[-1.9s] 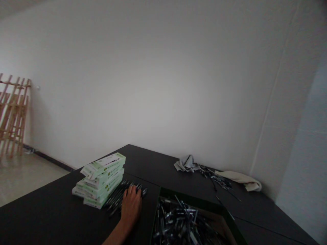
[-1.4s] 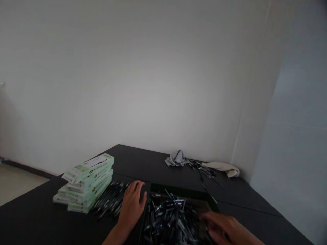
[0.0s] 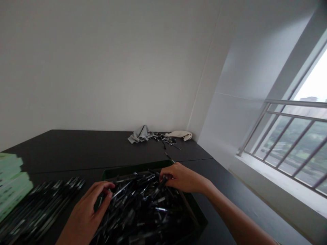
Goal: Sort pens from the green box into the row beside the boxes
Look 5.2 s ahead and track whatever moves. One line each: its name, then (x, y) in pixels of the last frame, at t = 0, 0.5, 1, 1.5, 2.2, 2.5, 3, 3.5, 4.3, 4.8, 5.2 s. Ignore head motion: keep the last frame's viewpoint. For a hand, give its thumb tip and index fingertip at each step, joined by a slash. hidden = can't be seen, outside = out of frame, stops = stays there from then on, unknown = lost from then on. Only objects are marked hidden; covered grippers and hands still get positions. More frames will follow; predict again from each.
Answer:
right hand: (167, 182)/(160, 184) (166, 163)/(163, 175) (172, 151)/(164, 161) (155, 219)/(147, 211) outside/(146, 233) (157, 229)/(156, 217) (163, 209)/(162, 202) (157, 193)/(155, 186) (143, 206)/(148, 207) (156, 179)/(155, 175) (139, 232)/(129, 224)

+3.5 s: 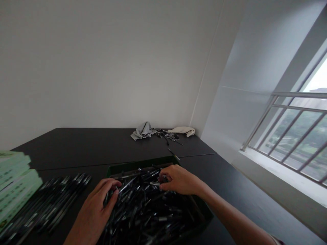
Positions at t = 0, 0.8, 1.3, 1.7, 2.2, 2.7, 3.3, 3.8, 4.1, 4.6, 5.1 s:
left hand: (118, 190)/(120, 187) (119, 188)/(121, 185) (119, 190)/(121, 186) (118, 189)/(121, 186) (118, 189)/(121, 186) (119, 190)/(121, 188) (118, 190)/(121, 187) (117, 191)/(121, 188) (116, 190)/(120, 186) (116, 189)/(121, 187) (126, 202)/(130, 191)
right hand: (162, 188)/(160, 181) (148, 201)/(154, 202) (160, 175)/(159, 171) (145, 225)/(136, 218) (161, 207)/(153, 205) (156, 207)/(155, 204) (160, 183)/(161, 185) (161, 191)/(157, 193) (151, 190)/(148, 190) (139, 206)/(138, 203) unknown

